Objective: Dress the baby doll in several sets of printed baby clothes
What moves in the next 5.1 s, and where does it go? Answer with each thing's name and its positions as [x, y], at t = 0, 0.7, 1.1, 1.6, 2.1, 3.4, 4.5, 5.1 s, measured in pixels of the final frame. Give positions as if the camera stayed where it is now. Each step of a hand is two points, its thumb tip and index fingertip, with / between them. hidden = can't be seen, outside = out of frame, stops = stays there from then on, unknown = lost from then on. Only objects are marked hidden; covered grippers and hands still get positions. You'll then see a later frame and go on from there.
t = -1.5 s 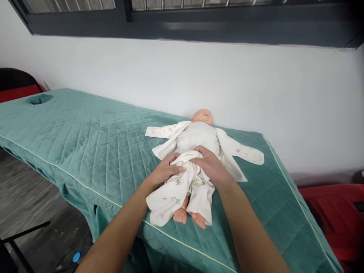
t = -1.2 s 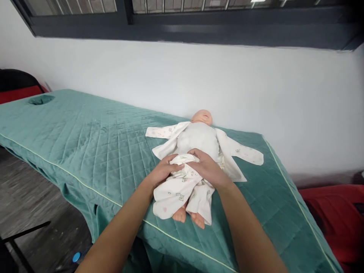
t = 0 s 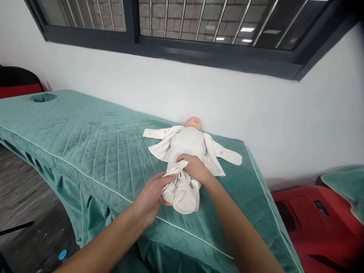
white printed baby pants: [182, 190] [175, 196] [177, 195] [174, 188] [176, 194] [178, 179] stops
left hand: [179, 174]/[181, 177] [158, 195]/[156, 200] [164, 186]/[162, 192] [163, 168]/[162, 171] [160, 189]/[166, 192] [162, 158]/[161, 163] [182, 150]/[183, 152] [180, 157]/[179, 158]
right hand: [183, 165]/[177, 164] [177, 176]/[177, 177] [179, 173]/[179, 176] [178, 170]/[178, 170] [178, 173]/[177, 172] [183, 160]/[184, 163] [193, 160]/[199, 167] [196, 159]/[195, 164]

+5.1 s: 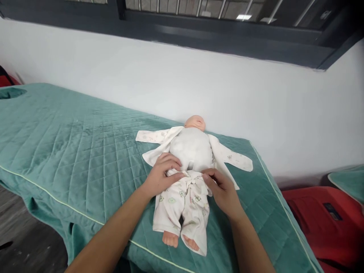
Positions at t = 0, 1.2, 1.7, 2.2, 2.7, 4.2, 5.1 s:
white printed baby pants: [183, 203] [186, 198] [185, 193] [186, 195] [186, 196] [189, 190] [186, 191]
left hand: [184, 173]/[182, 173] [191, 168]/[182, 165] [174, 146]/[169, 149] [171, 161]/[171, 155] [170, 157]/[171, 155] [173, 145]/[176, 144] [184, 134]/[179, 138]
right hand: [204, 175]/[203, 179] [202, 160]/[201, 165] [215, 159]/[216, 155] [207, 164]/[210, 163] [208, 168]/[208, 163] [212, 155]/[214, 153] [204, 142]/[206, 146]

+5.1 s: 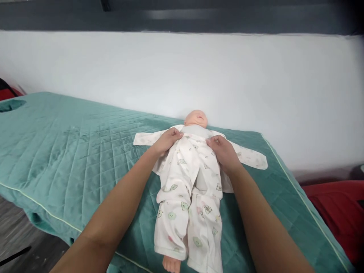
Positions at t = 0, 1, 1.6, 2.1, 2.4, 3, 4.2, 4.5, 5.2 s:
white printed baby pants: [190, 197] [191, 197] [188, 194] [189, 196] [188, 196] [188, 196] [187, 195] [187, 194] [183, 195]
left hand: [184, 133]/[179, 137] [173, 151]/[177, 150] [177, 148]/[183, 145] [180, 144]/[182, 145] [179, 150]/[181, 147] [185, 145]/[187, 145] [189, 130]/[183, 131] [186, 129]/[185, 129] [154, 209]/[162, 205]
right hand: [207, 140]/[211, 144] [214, 159]/[211, 154] [215, 156]/[216, 153] [212, 157]/[214, 153] [213, 158]/[210, 154] [209, 153]/[206, 146] [203, 135]/[208, 138] [203, 131]/[206, 132] [187, 243]/[178, 228]

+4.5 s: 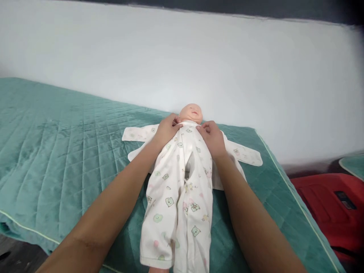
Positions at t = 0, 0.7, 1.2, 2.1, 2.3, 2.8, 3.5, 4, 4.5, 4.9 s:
white printed baby pants: [181, 193] [177, 200] [178, 205] [178, 206] [179, 205] [180, 196] [186, 194] [187, 196] [192, 198] [192, 203]
left hand: [180, 124]/[180, 123] [145, 214]/[154, 209] outside outside outside [135, 245]/[145, 233] [168, 170]/[177, 160] [161, 177]/[170, 167] [174, 186]/[185, 175] [164, 182]/[176, 179]
right hand: [199, 126]/[202, 128] [181, 254]/[171, 238] outside outside outside [218, 203]/[207, 190] [203, 190]/[191, 180] [212, 197]/[196, 188] [204, 194]/[193, 184] [207, 196]/[193, 190]

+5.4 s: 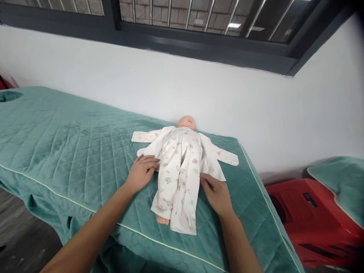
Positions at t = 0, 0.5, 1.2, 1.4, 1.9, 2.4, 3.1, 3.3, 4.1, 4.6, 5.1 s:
white printed long-sleeved baby shirt: [209, 154] [206, 154] [208, 153] [207, 155] [192, 147] [186, 150] [178, 144] [180, 145] [183, 143] [184, 154] [185, 154]
left hand: [152, 166]/[159, 169] [146, 151]/[142, 147] [140, 145]/[141, 150] [142, 145]/[144, 148] [143, 146]/[146, 151] [146, 139]/[148, 144] [182, 163]/[180, 164] [182, 162]/[182, 163] [190, 150]/[187, 156] [186, 128]/[187, 132] [188, 126]/[189, 128]
right hand: [204, 180]/[196, 175] [221, 173]/[223, 170] [235, 166]/[223, 162] [226, 168]/[227, 168] [191, 167]/[186, 167] [203, 146]/[203, 145] [181, 130]/[185, 134] [181, 130]/[183, 133] [191, 129]/[192, 132] [192, 131]/[193, 134] [192, 126]/[190, 128]

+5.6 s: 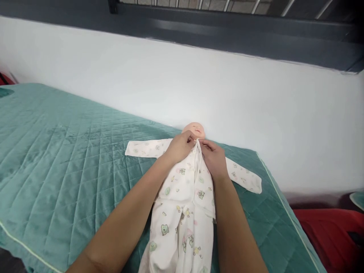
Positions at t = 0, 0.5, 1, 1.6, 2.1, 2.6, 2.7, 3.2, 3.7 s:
left hand: [194, 141]/[196, 142] [195, 142]/[198, 135] [193, 144]/[197, 134] [193, 144]/[196, 144] [192, 143]/[197, 143] [192, 143]/[197, 142] [191, 143]/[197, 140] [190, 146]/[198, 145] [193, 153]/[198, 150]
right hand: [200, 143]/[197, 141] [195, 145]/[197, 144] [195, 145]/[197, 145] [199, 146]/[197, 144] [203, 147]/[199, 146] [205, 148]/[196, 147] [205, 149]/[195, 146] [199, 154]/[196, 143] [199, 160]/[201, 155]

